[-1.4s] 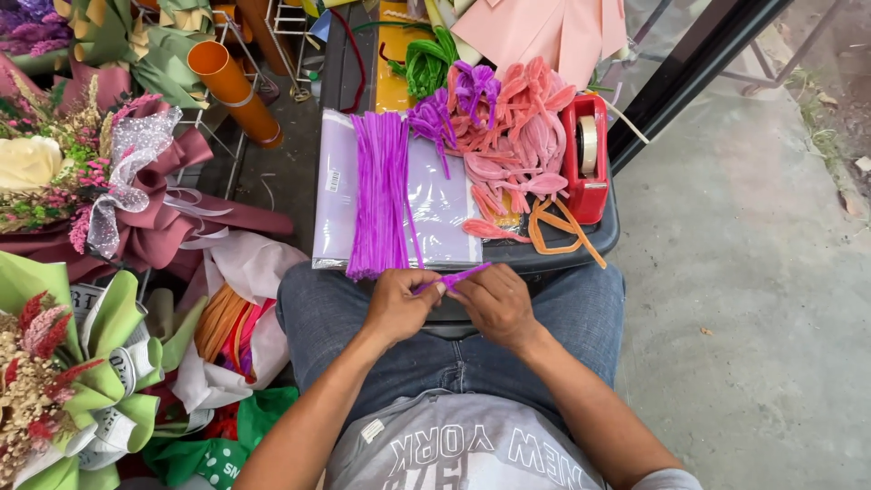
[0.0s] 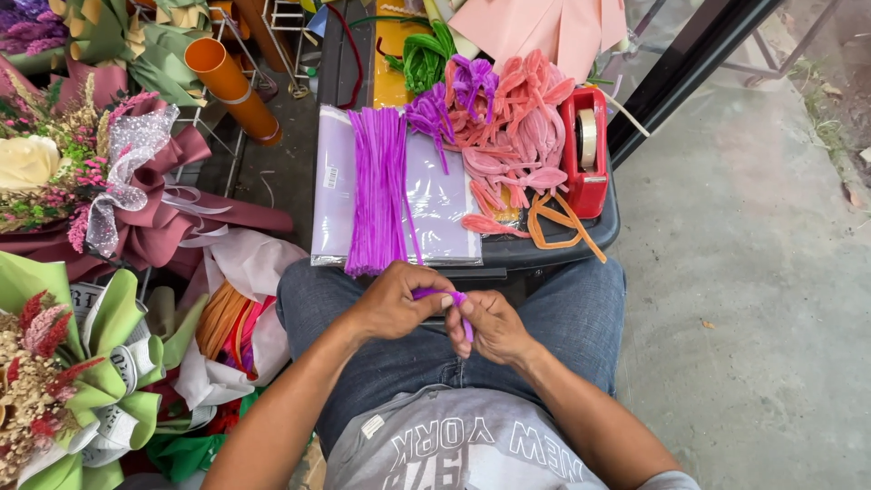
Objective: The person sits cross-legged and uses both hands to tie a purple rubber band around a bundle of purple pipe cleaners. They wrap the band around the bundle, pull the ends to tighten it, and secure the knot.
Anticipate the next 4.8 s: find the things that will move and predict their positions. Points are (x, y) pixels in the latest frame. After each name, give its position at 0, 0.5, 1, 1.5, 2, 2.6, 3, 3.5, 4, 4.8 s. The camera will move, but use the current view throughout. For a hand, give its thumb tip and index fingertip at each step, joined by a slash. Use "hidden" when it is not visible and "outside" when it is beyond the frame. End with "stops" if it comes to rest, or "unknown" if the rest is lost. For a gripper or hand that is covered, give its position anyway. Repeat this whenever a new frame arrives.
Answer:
purple pipe cleaner petal: (456, 298) (447, 320) (447, 280) (446, 302) (442, 300) (444, 291) (445, 290) (442, 291) (443, 297) (442, 282)
left hand: (453, 302)/(462, 302) (449, 331)/(459, 334) (456, 268)/(446, 286) (460, 276)/(446, 302) (454, 267)/(436, 301) (438, 258)/(428, 288) (432, 257)/(463, 264) (426, 252)/(455, 260) (446, 273)/(449, 274) (453, 294)/(443, 262)
right hand: (460, 301)/(449, 323) (441, 339)/(442, 346) (448, 300)/(440, 316) (429, 331)/(427, 338) (436, 322)/(437, 340) (440, 317)/(432, 328) (442, 316)/(428, 325) (440, 318)/(427, 329) (434, 325)/(434, 342) (440, 309)/(436, 325)

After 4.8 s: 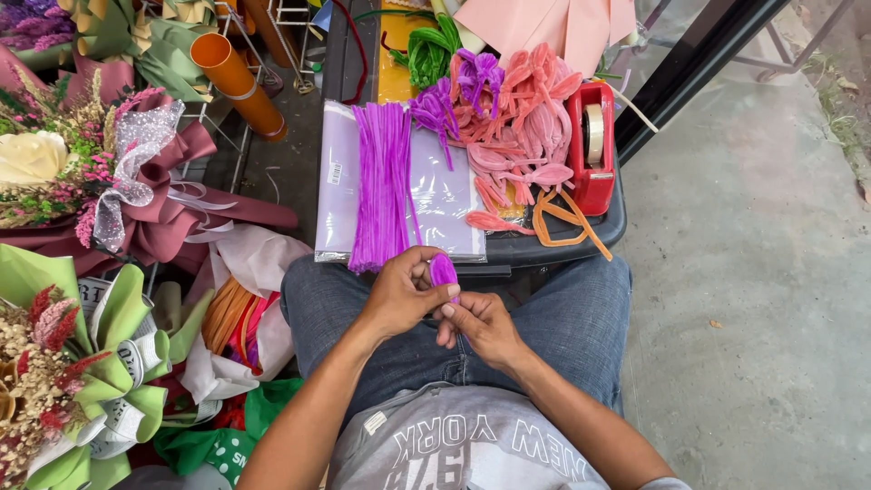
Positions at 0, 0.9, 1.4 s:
left hand: (455, 290)/(445, 258) (436, 257)/(458, 260) (450, 274)/(444, 256)
right hand: (442, 305)/(438, 321) (447, 311)/(434, 324) (462, 298)/(435, 304)

